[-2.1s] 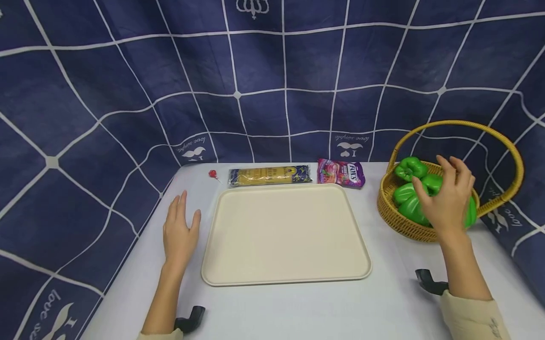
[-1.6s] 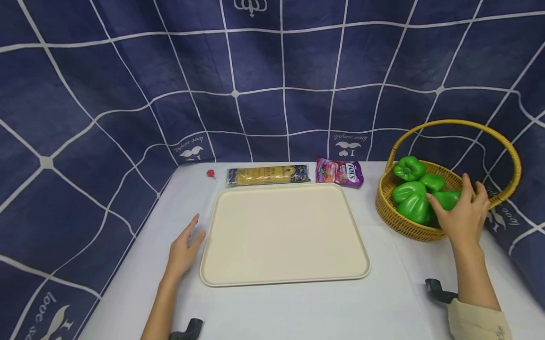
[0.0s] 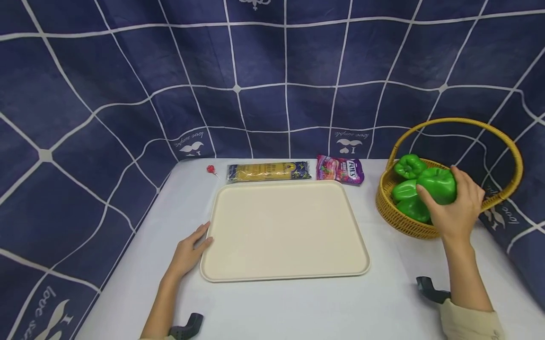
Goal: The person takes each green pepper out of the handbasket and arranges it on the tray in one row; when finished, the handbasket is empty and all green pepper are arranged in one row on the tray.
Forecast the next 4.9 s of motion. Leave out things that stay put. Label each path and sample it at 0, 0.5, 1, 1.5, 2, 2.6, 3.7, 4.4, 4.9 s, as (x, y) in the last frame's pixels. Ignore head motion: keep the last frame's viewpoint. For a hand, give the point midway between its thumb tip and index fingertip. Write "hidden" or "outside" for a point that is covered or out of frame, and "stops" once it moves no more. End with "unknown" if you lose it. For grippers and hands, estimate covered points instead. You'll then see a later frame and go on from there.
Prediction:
green bell pepper: (437, 186) (348, 172) (281, 178) (261, 192) (233, 195) (216, 197) stops
right hand: (438, 178) (348, 166) (280, 173) (257, 188) (228, 192) (210, 193) (267, 173) (397, 163) (414, 165)

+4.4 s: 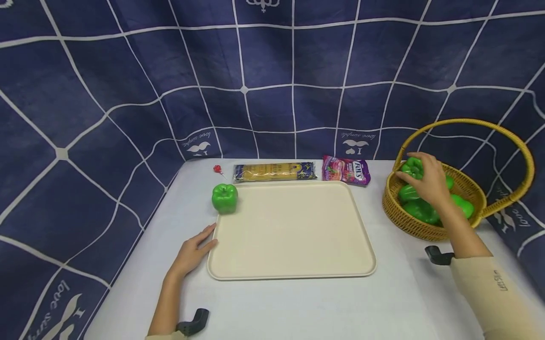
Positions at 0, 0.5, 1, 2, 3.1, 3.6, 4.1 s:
right hand: (405, 164) (422, 166) (418, 168) (418, 167) (416, 165) (421, 162) (422, 167)

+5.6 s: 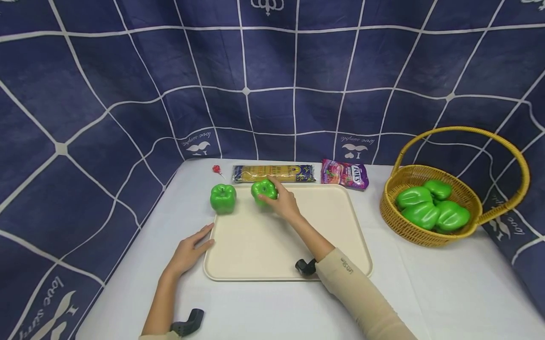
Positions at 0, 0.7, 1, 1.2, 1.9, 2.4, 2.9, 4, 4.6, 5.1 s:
green bell pepper: (265, 193) (259, 197) (250, 197) stops
green bell pepper: (421, 215) (421, 215) (421, 215) (421, 215) (421, 215) (421, 215) (421, 215) (425, 215) (424, 212) (414, 199)
right hand: (259, 185) (254, 193) (247, 193) (243, 193) (252, 193) (311, 190) (413, 198) (424, 216) (429, 210) (421, 200)

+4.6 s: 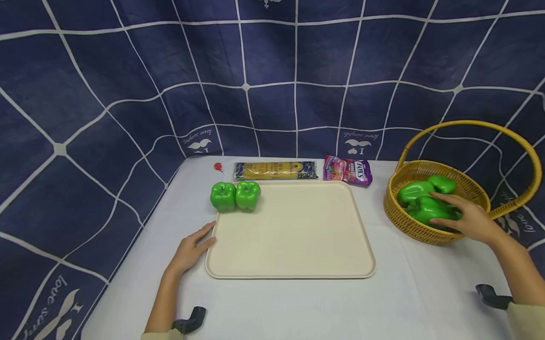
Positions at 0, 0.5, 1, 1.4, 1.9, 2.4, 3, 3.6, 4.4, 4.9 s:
green bell pepper: (429, 210) (419, 196) (378, 200) (346, 196) (353, 190) (345, 196) (328, 198) (292, 192) (275, 195) (272, 195)
right hand: (435, 208) (426, 197) (375, 195) (347, 193) (365, 184) (355, 190) (337, 196) (299, 193) (276, 196) (273, 195)

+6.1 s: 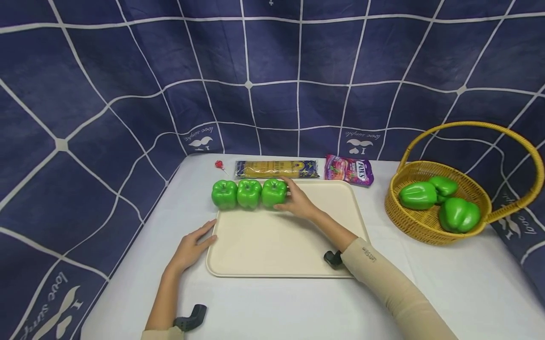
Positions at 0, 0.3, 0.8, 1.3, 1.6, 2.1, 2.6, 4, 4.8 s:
green bell pepper: (418, 195) (418, 195) (418, 195) (418, 195) (418, 195) (415, 195) (422, 193) (319, 197) (305, 196)
right hand: (274, 192) (287, 191) (373, 188) (426, 183) (423, 191) (422, 193) (429, 191) (310, 194) (301, 194)

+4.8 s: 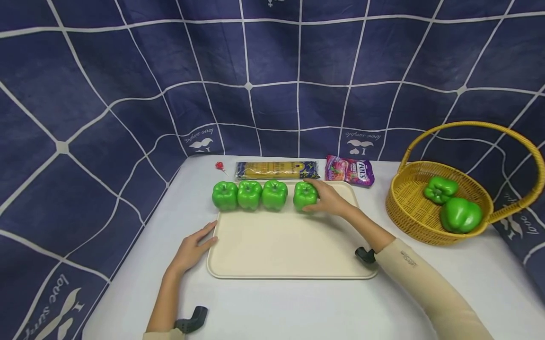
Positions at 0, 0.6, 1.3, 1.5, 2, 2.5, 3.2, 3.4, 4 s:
green bell pepper: (461, 215) (461, 215) (461, 215) (461, 215) (461, 215) (454, 215) (439, 214) (432, 210) (431, 208)
right hand: (301, 195) (294, 194) (315, 194) (345, 191) (440, 188) (454, 195) (435, 207) (426, 203) (425, 195)

